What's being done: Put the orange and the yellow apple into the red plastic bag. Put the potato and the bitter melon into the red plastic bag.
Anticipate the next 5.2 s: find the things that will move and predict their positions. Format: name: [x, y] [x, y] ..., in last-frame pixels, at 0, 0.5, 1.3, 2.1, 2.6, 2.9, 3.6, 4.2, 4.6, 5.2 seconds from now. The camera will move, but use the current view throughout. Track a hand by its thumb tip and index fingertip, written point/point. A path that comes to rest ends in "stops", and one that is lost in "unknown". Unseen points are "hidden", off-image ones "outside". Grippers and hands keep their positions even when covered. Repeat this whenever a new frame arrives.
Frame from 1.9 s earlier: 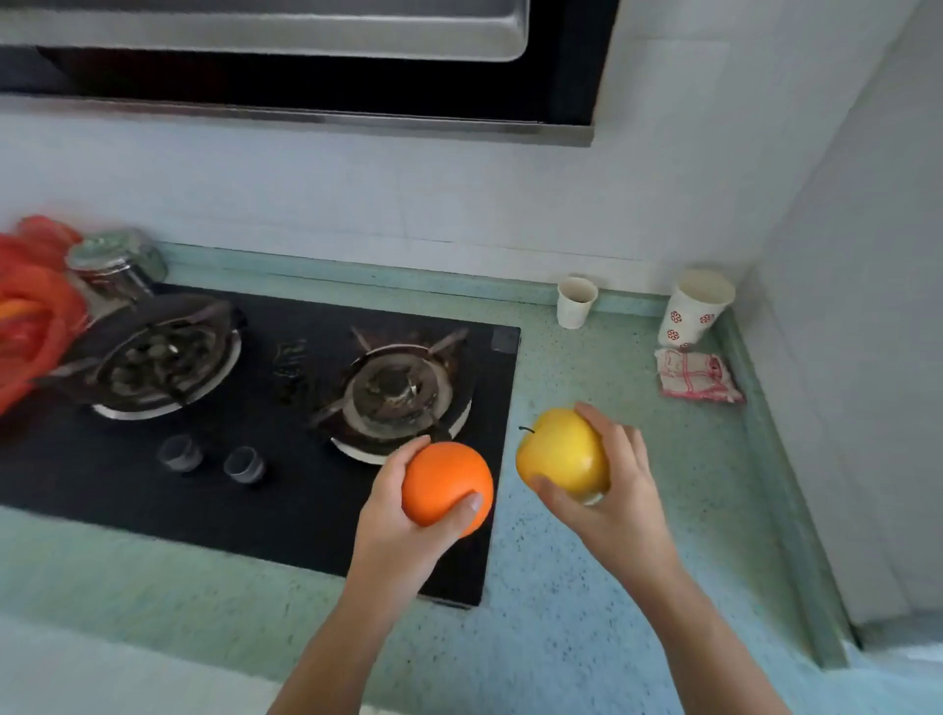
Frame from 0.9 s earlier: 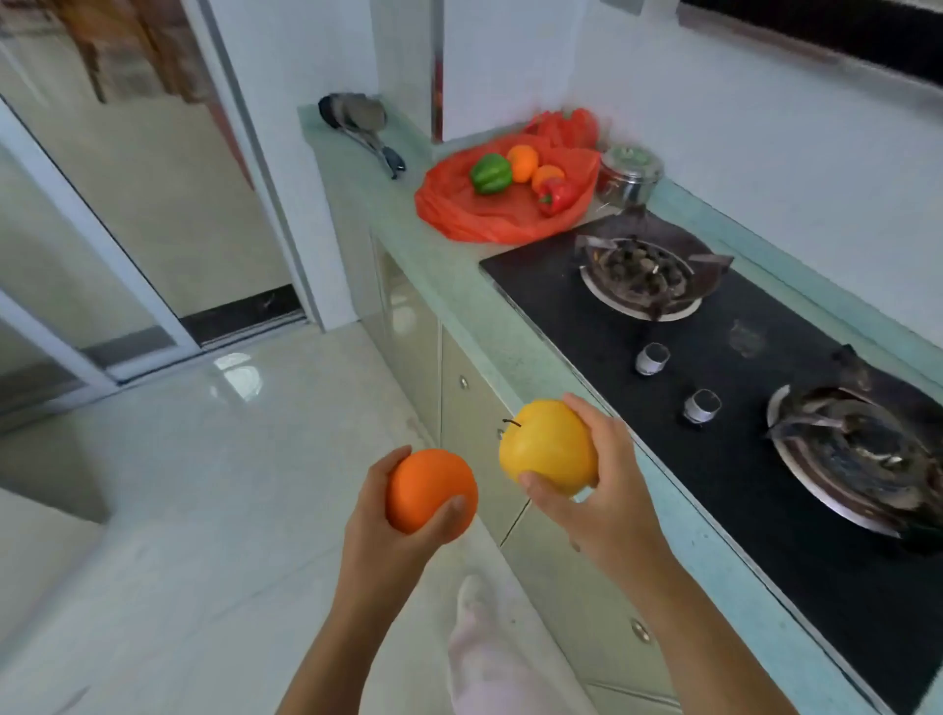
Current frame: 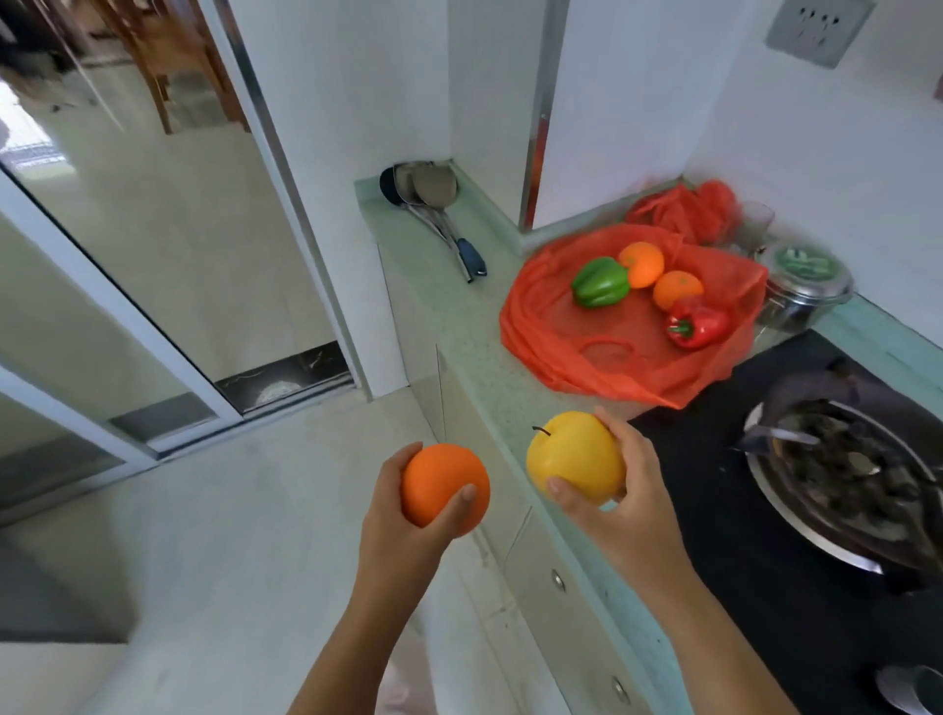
orange: [445, 486] [353, 300] [529, 234] [599, 248] [602, 259] [608, 271] [599, 266] [599, 266] [599, 266] hidden
yellow apple: [575, 458] [429, 275] [604, 259] [648, 299] [661, 310] stops
left hand: [470, 486]/[421, 439] [360, 293]/[344, 262] [537, 231]/[535, 203] [606, 248]/[609, 220] [607, 262]/[618, 235] [611, 276]/[622, 242] [607, 252]/[614, 237] [562, 234]/[586, 232] [527, 268]/[562, 273] [367, 472]/[406, 498]
right hand: [554, 487]/[591, 407] [400, 287]/[452, 243] [577, 259]/[629, 235] [621, 296]/[674, 279] [636, 308]/[687, 288] [637, 307]/[688, 289] [635, 281]/[660, 282] [565, 253]/[598, 261] [505, 290]/[539, 309] [291, 533]/[305, 584]

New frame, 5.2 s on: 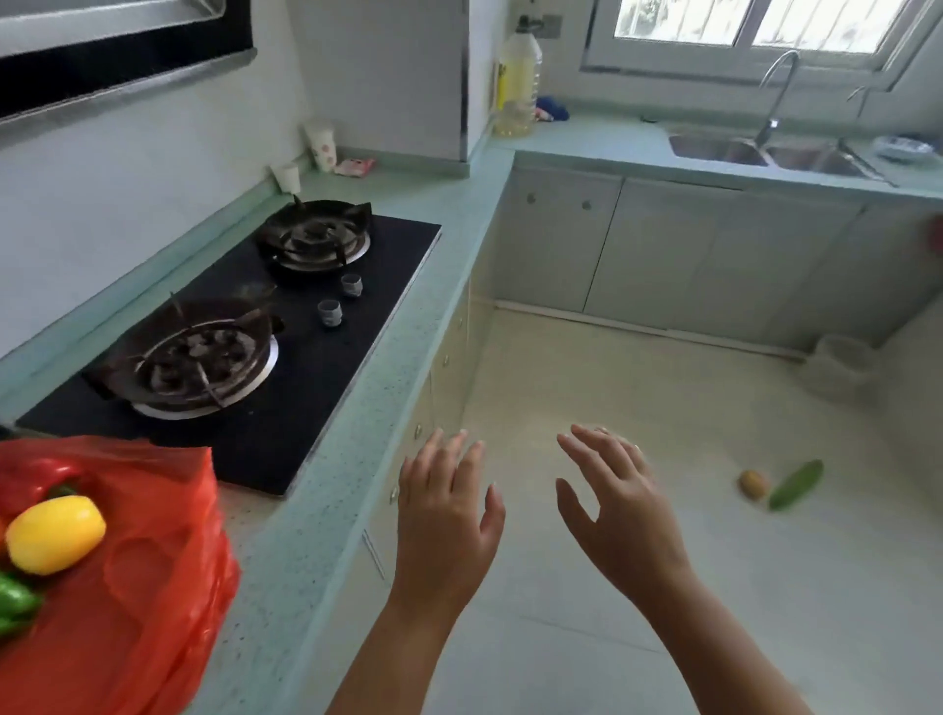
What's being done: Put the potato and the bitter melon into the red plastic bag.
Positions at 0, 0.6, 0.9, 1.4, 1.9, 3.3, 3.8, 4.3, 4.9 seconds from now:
left hand: [491, 481]/[478, 441] [799, 410]/[791, 379] [867, 393]/[858, 373] [872, 307]/[867, 298] [939, 312]/[931, 305] [788, 460]/[785, 451] [767, 488]/[774, 477] [759, 491]/[763, 483] [759, 493]/[760, 489]
right hand: [560, 479]/[561, 439] [892, 418]/[885, 392] outside outside outside [810, 479]/[819, 478] [786, 481]/[807, 479] [782, 484]/[804, 476] [797, 488]/[814, 477]

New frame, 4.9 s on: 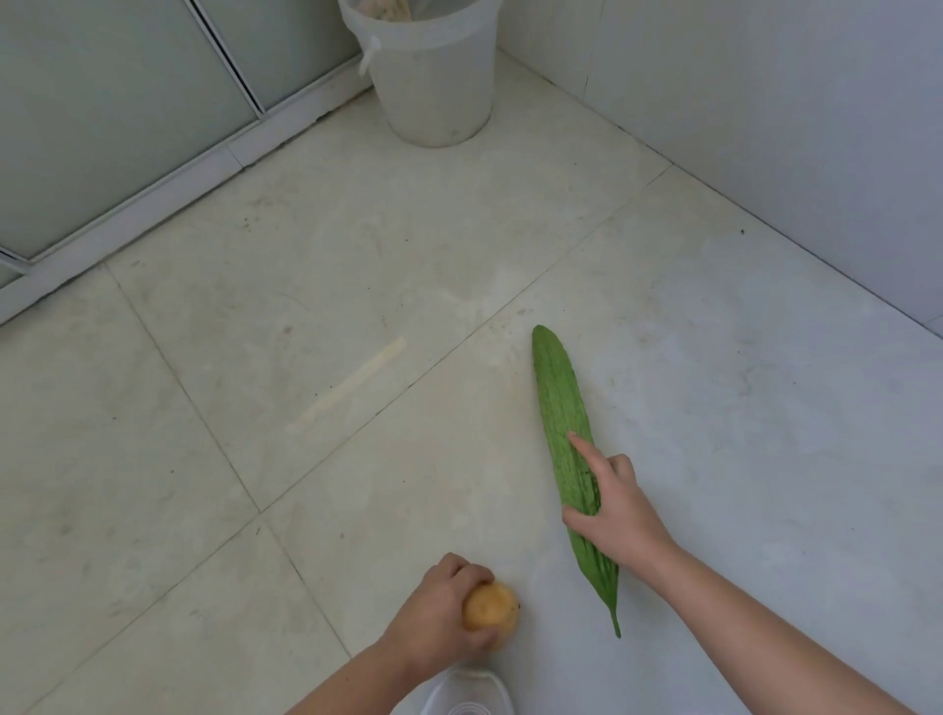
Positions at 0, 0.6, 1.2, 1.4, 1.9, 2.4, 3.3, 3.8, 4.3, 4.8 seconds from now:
yellow-brown potato: [489, 612] [473, 502] hidden hidden hidden hidden hidden hidden hidden hidden
green bitter melon: [572, 464] [603, 419] hidden hidden hidden hidden hidden hidden hidden hidden
left hand: [502, 625]/[498, 568] [495, 515]/[474, 463] unknown
right hand: [562, 502]/[570, 424] [607, 470]/[609, 398] unknown

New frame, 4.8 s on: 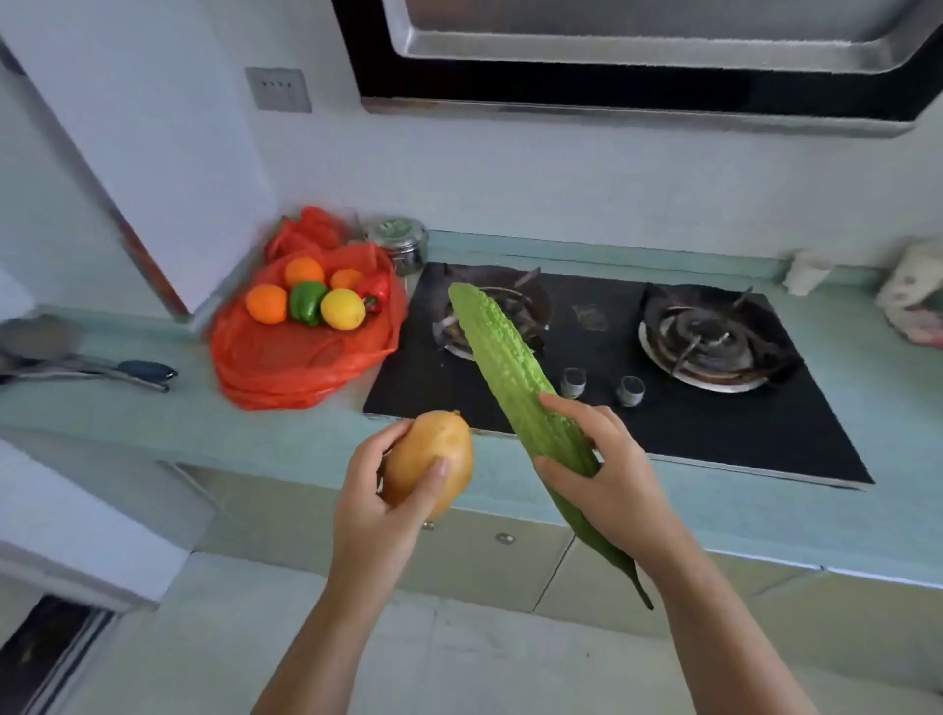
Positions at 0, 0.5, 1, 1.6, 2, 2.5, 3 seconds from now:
yellow-brown potato: [429, 461] [201, 402] [111, 377] [147, 324] [208, 295] [249, 289] [304, 253]
green bitter melon: [536, 422] [306, 368] [230, 355] [258, 323] [289, 320] [288, 316] [277, 309]
left hand: [445, 466]/[418, 422] [210, 401]/[194, 380] [125, 374]/[106, 355] [159, 326]/[139, 303] [221, 298]/[205, 277] [257, 289]/[247, 274] [309, 258]/[306, 240]
right hand: [536, 462]/[533, 393] [323, 400]/[312, 350] [252, 382]/[246, 345] [291, 348]/[275, 320] [331, 339]/[308, 318] [319, 324]/[322, 302] [322, 287]/[337, 275]

